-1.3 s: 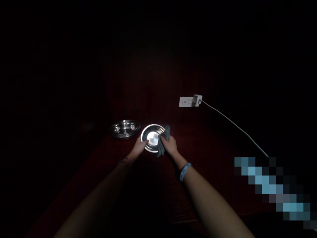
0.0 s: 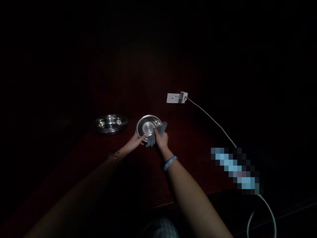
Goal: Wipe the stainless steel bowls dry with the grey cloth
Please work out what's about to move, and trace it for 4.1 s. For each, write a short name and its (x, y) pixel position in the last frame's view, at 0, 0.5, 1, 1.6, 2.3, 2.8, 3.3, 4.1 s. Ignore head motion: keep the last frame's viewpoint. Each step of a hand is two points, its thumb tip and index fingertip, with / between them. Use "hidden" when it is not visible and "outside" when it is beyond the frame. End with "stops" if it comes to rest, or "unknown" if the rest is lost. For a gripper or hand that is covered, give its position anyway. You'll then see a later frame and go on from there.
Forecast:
small stainless steel bowl: (149, 128) (148, 131) (148, 131) (146, 132) (148, 133) stops
grey cloth: (156, 134) (157, 134) (159, 130) (164, 126) (150, 127) (145, 132) (151, 135) (151, 128)
right hand: (155, 129)/(154, 131) (155, 130)/(154, 132) (156, 126)/(155, 127) (159, 125)/(161, 124) (152, 132)/(150, 126) (145, 134)/(142, 132) (147, 135)/(148, 136) (149, 132)/(144, 129)

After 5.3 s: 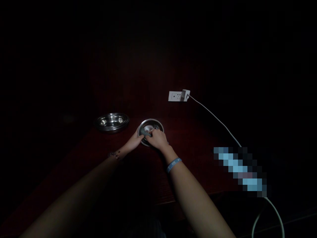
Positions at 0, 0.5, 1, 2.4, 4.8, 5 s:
small stainless steel bowl: (151, 133) (149, 132) hidden (145, 128) stops
grey cloth: (147, 134) (163, 123) hidden (154, 124) (158, 129) (157, 129)
right hand: (146, 134)/(147, 136) (167, 119)/(163, 121) unknown

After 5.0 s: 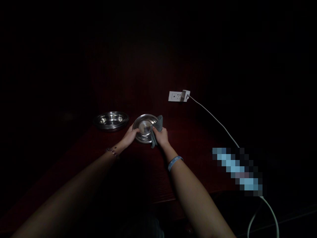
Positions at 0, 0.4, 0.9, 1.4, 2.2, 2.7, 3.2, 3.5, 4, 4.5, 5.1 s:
grey cloth: (157, 129) (157, 128) (160, 128) (159, 128) (159, 126) (160, 126) (160, 125) (160, 125) (167, 125) (164, 123) (161, 119)
left hand: (140, 129)/(142, 122) (141, 129)/(143, 124) (149, 134)/(144, 120) (143, 132)/(143, 119) (143, 129)/(144, 122) (145, 131)/(145, 125) (143, 131)/(144, 127) (142, 131)/(143, 128) (140, 131)/(141, 130) (141, 126)/(145, 128) (141, 122)/(146, 127)
right hand: (151, 126)/(151, 127) (152, 126)/(152, 128) (154, 124)/(154, 126) (154, 125)/(154, 127) (154, 126)/(154, 127) (155, 123)/(154, 124) (155, 124)/(155, 124) (154, 122)/(155, 123) (166, 117)/(162, 122) (166, 118)/(162, 118) (161, 123)/(159, 115)

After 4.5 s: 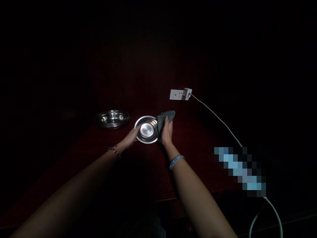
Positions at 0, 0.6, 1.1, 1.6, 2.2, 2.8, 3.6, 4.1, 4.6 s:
grey cloth: (165, 122) (162, 118) (150, 123) (152, 124) (149, 132) (157, 133) (157, 127) (158, 123) (173, 121)
right hand: (167, 116)/(163, 116) (162, 121)/(160, 114) (151, 128)/(148, 121) (148, 130)/(144, 125) (144, 134)/(140, 131) (146, 133)/(146, 136) unknown

